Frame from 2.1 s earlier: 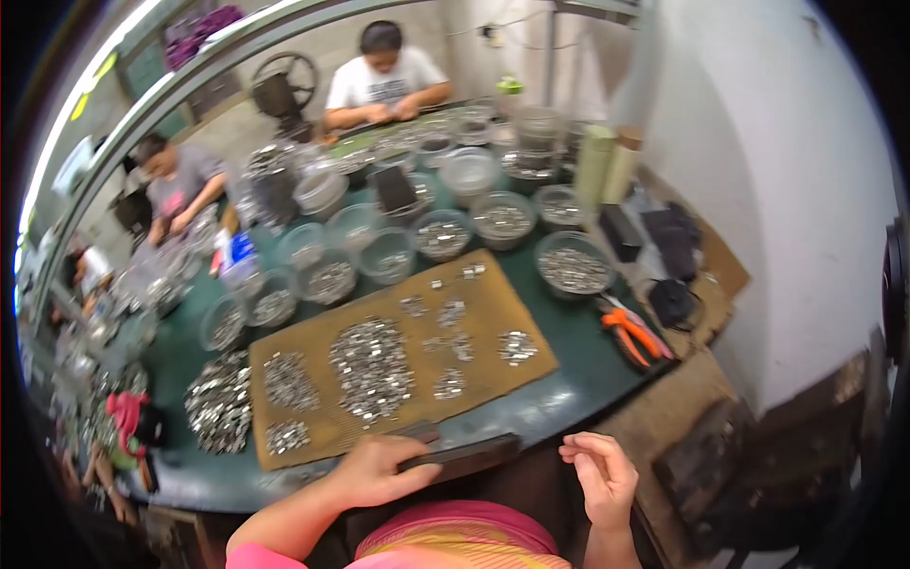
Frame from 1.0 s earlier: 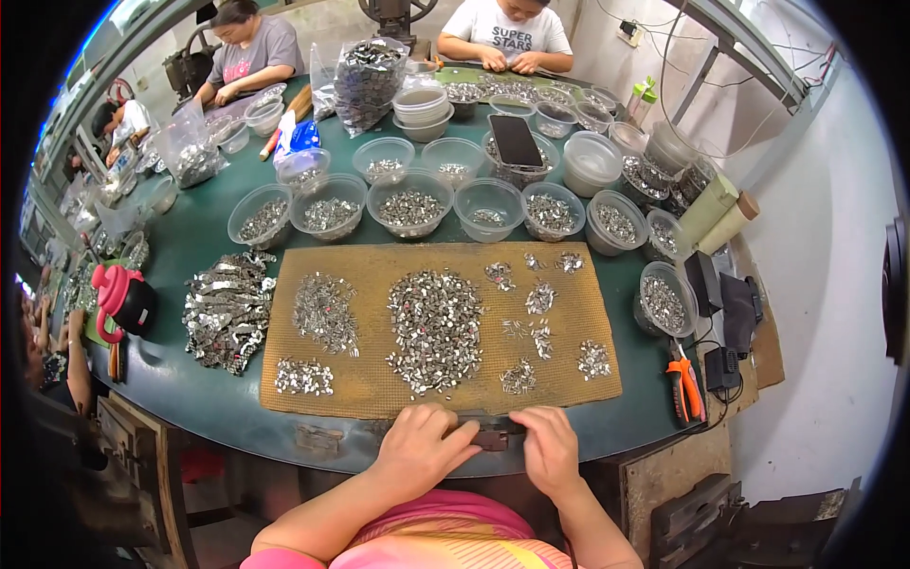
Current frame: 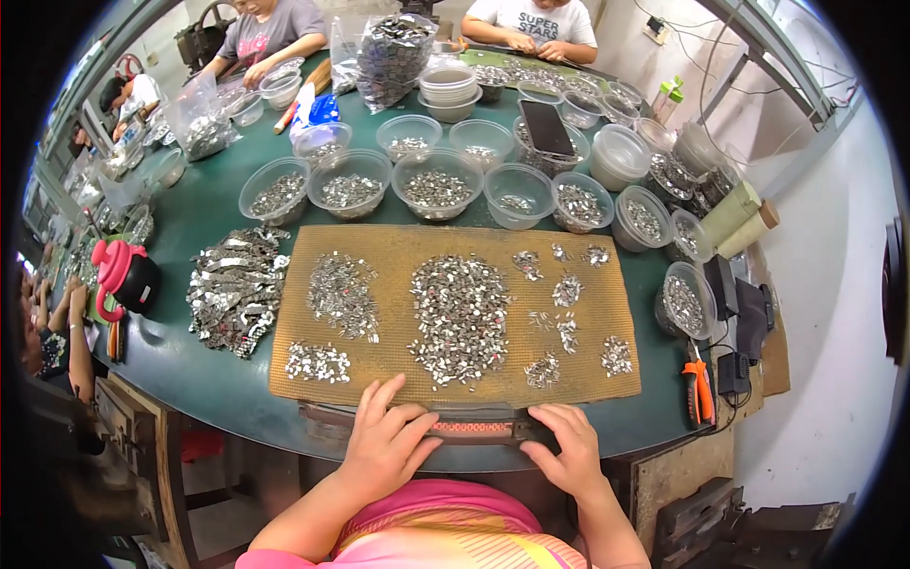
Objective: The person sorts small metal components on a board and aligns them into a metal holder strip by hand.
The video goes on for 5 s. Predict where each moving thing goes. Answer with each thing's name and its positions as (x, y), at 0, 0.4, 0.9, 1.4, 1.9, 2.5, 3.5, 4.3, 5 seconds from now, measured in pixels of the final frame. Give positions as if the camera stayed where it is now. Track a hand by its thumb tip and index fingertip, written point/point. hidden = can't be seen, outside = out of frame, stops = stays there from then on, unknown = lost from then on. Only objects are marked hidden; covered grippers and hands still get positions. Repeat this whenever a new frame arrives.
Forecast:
long slotted metal holder strip: (472, 428) (474, 419) (463, 404) stops
silver metal link band: (469, 428) (433, 413) (281, 246) hidden hidden hidden hidden hidden hidden
left hand: (430, 441)/(431, 417) (420, 421)/(415, 406) (267, 281)/(260, 260) (389, 390)/(396, 378) (398, 407)/(404, 395) (411, 421)/(418, 408) (432, 433)/(441, 418) (445, 444)/(452, 414) (397, 425)/(402, 392)
right hand: (521, 444)/(530, 411) (544, 424)/(544, 410) (566, 400)/(565, 392) (551, 354)/(553, 345) (556, 308)/(557, 305) (569, 339)/(571, 335) (543, 420)/(545, 413) (521, 428)/(519, 420) (539, 399)/(556, 365)

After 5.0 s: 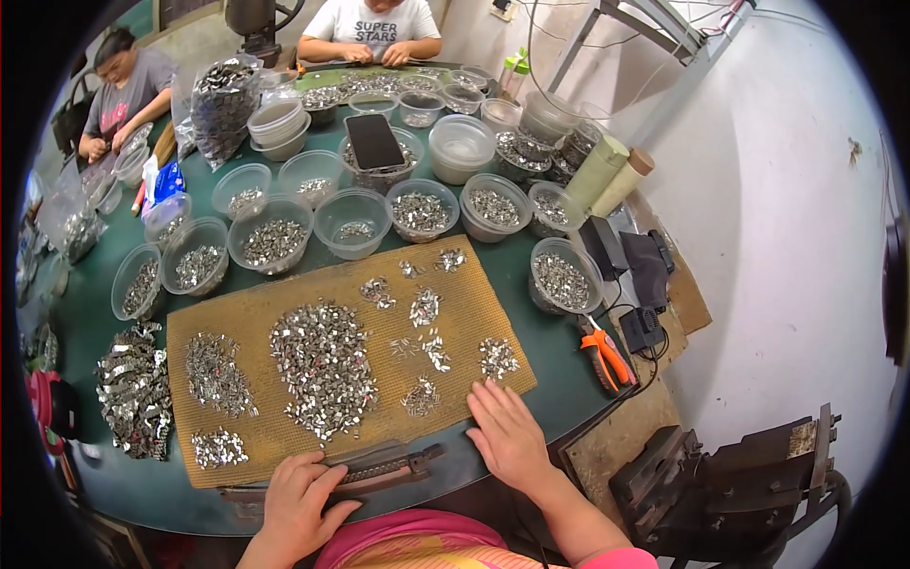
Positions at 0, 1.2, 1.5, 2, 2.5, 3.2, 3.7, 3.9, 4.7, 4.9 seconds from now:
left hand: (354, 503)/(343, 471) (411, 396)/(415, 385) (427, 376)/(431, 367) (416, 385)/(414, 374) (385, 451)/(381, 444) (373, 456)/(381, 445) (383, 461)/(386, 451) (410, 477)/(408, 469) (381, 480)/(380, 466) (388, 480)/(386, 466)
right hand: (473, 427)/(475, 391) (473, 402)/(476, 394) (466, 394)/(470, 392) (475, 406)/(477, 401) (488, 420)/(492, 415) (433, 467)/(425, 458) (507, 395)/(510, 390) (509, 391)/(513, 389) (440, 464)/(439, 457) (436, 469)/(432, 461)

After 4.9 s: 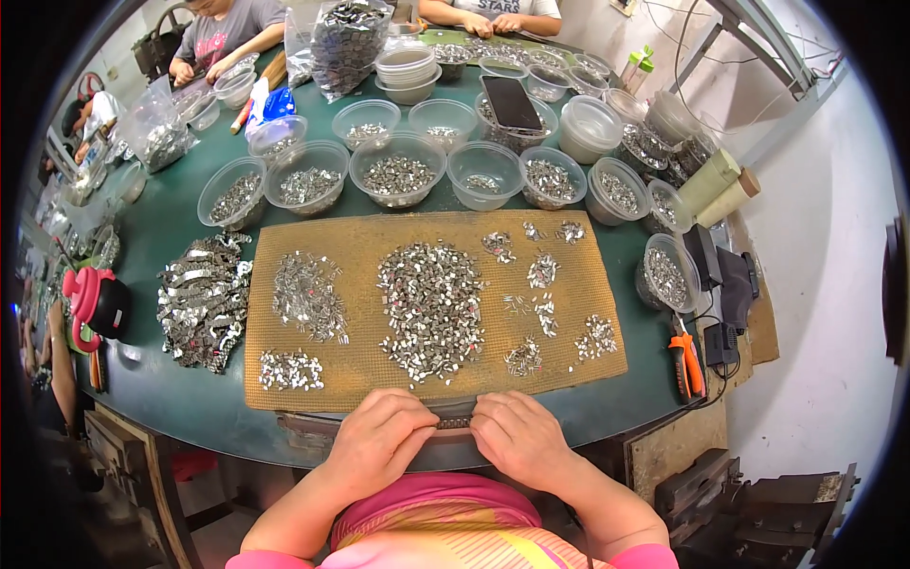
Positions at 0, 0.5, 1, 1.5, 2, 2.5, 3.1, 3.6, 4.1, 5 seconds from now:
left hand: (430, 432)/(432, 418) (460, 438)/(464, 422) (330, 417)/(321, 391) (433, 444)/(420, 408) (374, 421)/(370, 406) (382, 412)/(380, 399) (406, 414)/(401, 408) (379, 410)/(376, 406) (440, 443)/(438, 434) (345, 408)/(344, 399)
right hand: (477, 433)/(477, 424) (507, 430)/(506, 418) (509, 424)/(508, 412) (424, 390)/(389, 373) (479, 407)/(440, 390) (447, 398)/(438, 390) (426, 390)/(427, 385) (484, 398)/(484, 391) (503, 439)/(500, 429) (493, 430)/(496, 422)

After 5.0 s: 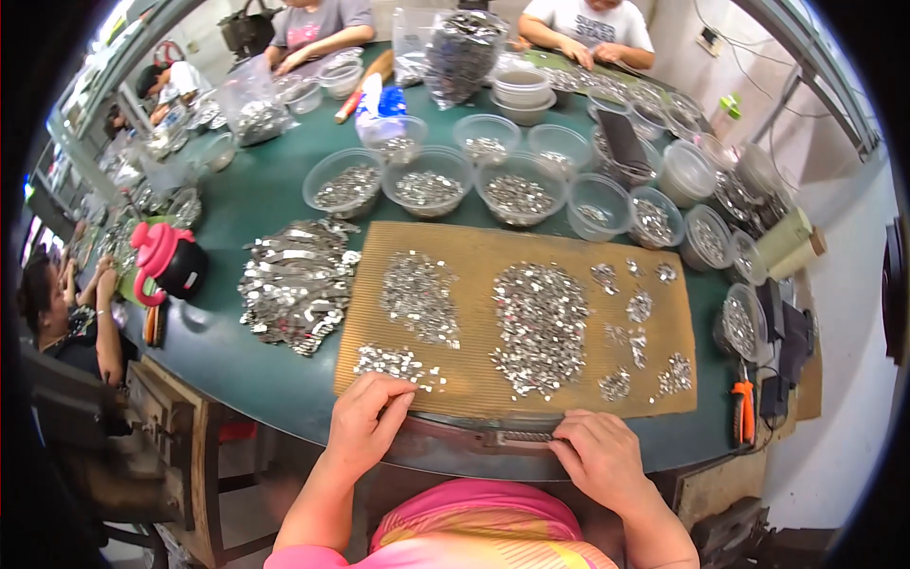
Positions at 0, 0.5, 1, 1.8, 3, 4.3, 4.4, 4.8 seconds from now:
left hand: (410, 401)/(412, 392) (436, 390)/(436, 382) (452, 389)/(449, 384) (425, 387)/(422, 385) (443, 407)/(438, 405) (444, 423)/(446, 417) (413, 404)/(414, 396) (439, 400)/(439, 393)
right hand: (551, 443)/(557, 435) (456, 400)/(467, 391) (473, 399)/(481, 392) (552, 443)/(554, 436) (464, 384)/(470, 378) (528, 447)/(532, 438) (535, 447)/(543, 439) (500, 407)/(498, 397)

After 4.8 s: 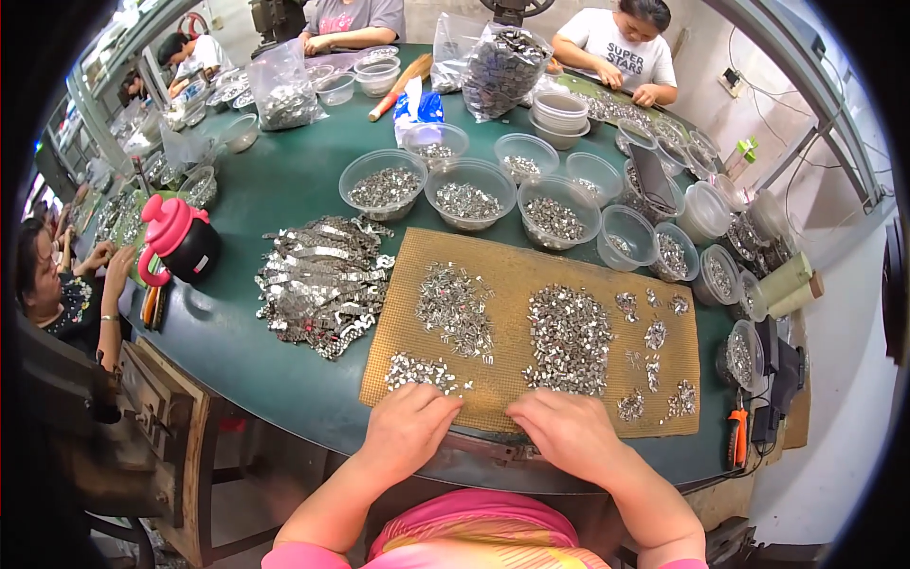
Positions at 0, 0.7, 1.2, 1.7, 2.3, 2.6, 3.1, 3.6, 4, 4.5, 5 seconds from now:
left hand: (454, 411)/(456, 404) (456, 409)/(456, 405) (435, 410)/(435, 405) (508, 464)/(512, 457) (460, 441)/(471, 432) (430, 415)/(432, 406) (442, 398)/(444, 389) (444, 393)/(443, 390) (429, 393)/(423, 393) (432, 410)/(429, 407) (479, 454)/(480, 448)
right hand: (516, 422)/(515, 412) (477, 388)/(477, 380) (545, 448)/(550, 441) (537, 469)/(538, 456) (526, 463)/(532, 454) (508, 428)/(510, 421) (470, 392)/(475, 385) (528, 427)/(533, 420) (529, 461)/(532, 453) (537, 462)/(537, 454) (571, 463)/(575, 455)

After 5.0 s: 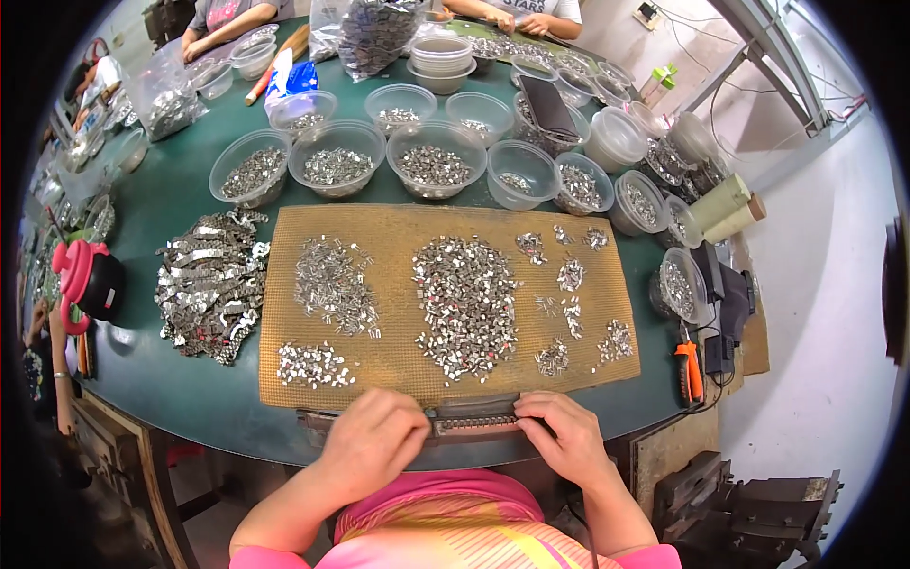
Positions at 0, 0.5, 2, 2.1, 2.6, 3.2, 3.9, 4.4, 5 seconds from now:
left hand: (422, 430)/(420, 424) (426, 440)/(432, 428) (453, 429)/(461, 397) (443, 412)/(453, 388) (469, 401)/(468, 394) (459, 400)/(457, 393) (452, 416)/(454, 407) (481, 432)/(480, 424) (466, 408)/(469, 396)
right hand: (522, 420)/(524, 411) (511, 426)/(513, 414) (512, 391)/(505, 379) (501, 381)/(506, 375) (505, 386)/(513, 382) (503, 395)/(502, 389) (507, 430)/(509, 422) (497, 396)/(502, 388) (503, 407)/(509, 401)

